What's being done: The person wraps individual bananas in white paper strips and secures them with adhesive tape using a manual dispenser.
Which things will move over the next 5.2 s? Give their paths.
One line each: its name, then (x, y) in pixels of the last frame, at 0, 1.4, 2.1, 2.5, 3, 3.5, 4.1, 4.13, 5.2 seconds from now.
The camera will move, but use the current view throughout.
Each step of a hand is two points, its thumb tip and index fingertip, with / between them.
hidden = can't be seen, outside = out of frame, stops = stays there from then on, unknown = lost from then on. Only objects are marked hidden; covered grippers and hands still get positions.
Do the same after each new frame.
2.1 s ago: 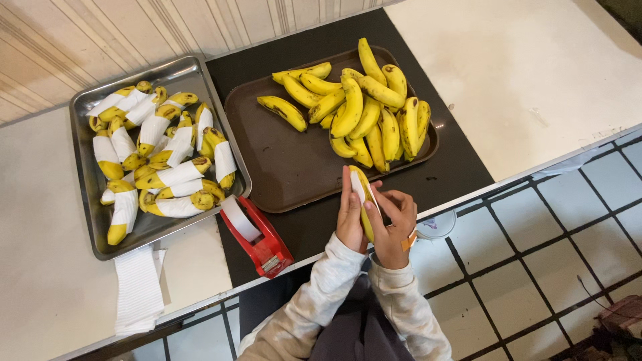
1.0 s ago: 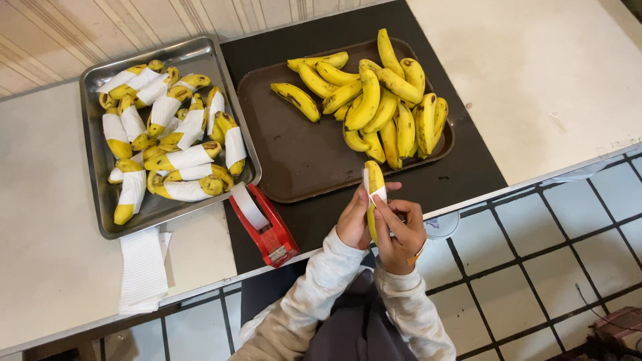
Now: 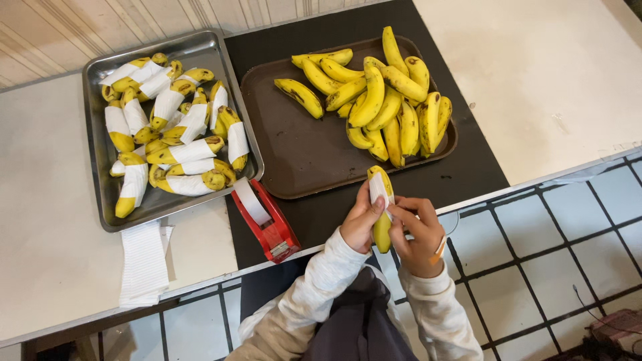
banana wrapped in white paper: (381, 208) (379, 228) (240, 272) (253, 270) (248, 269) (244, 276) (272, 265) (273, 265) (282, 262)
left hand: (381, 197)/(375, 176) (392, 255)/(378, 189) (251, 270)/(223, 231) (260, 264)/(233, 237) (254, 264)/(232, 237) (258, 273)/(235, 231) (291, 271)/(269, 218) (291, 270)/(269, 217) (285, 286)/(275, 218)
right hand: (394, 212)/(390, 206) (389, 217)/(377, 212) (280, 241)/(275, 233) (274, 236)/(278, 244) (289, 264)/(293, 265) (311, 272)/(308, 269) (306, 274)/(329, 216) (306, 272)/(329, 215) (300, 263)/(314, 229)

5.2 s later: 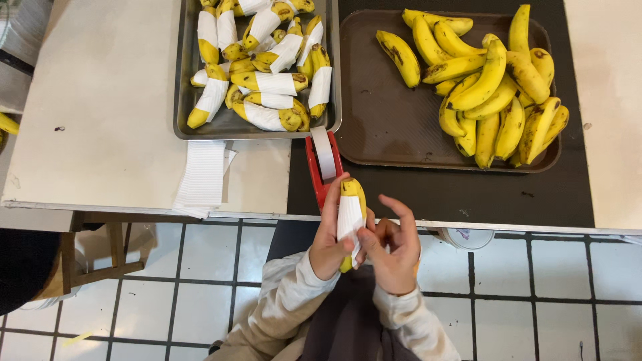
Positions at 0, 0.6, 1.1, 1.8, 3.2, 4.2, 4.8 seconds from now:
banana wrapped in white paper: (351, 223) (346, 223) (198, 90) (200, 90) (199, 124) stops
unwrapped yellow banana: (488, 78) (488, 78) (488, 78) (496, 73) (194, 190) (232, 189) (231, 187)
stack of white paper strips: (204, 178) (204, 178) (204, 178) (204, 178) (212, 158) (443, 171) (386, 171)
left hand: (351, 247)/(349, 176) (349, 219)/(349, 181) (224, 104)/(177, 79) (226, 105)/(200, 80) (203, 184)/(183, 175) (241, 178)/(229, 162) (237, 176)/(224, 161)
right hand: (360, 230)/(383, 200) (345, 268)/(351, 221) (399, 192)/(412, 170) (462, 102)/(473, 81) (205, 212)/(198, 170) (442, 187)/(458, 181) (389, 185)/(391, 168)

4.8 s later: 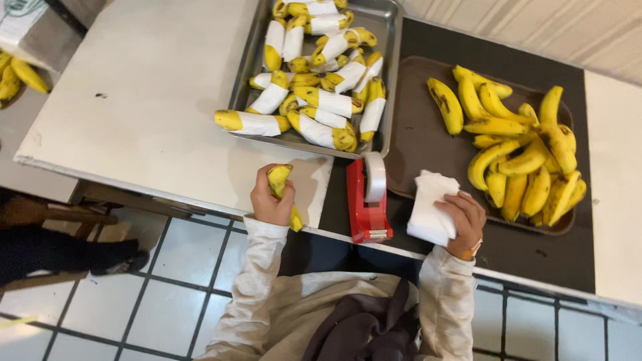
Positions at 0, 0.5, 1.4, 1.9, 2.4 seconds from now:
unwrapped yellow banana: (284, 193) (287, 192) (290, 195) (299, 204) (392, 285)
stack of white paper strips: (433, 208) (438, 239) (449, 232) (453, 236) (453, 236)
single white paper strip: hidden hidden hidden (505, 274) (446, 269)
left hand: (287, 182)/(278, 165) (287, 181)/(280, 168) (292, 183)/(284, 169) (293, 199)/(287, 177) (386, 275)/(396, 254)
right hand: (433, 221)/(435, 206) (455, 243)/(444, 232) (446, 242)/(448, 230) (516, 277)/(514, 281) (455, 277)/(464, 277)

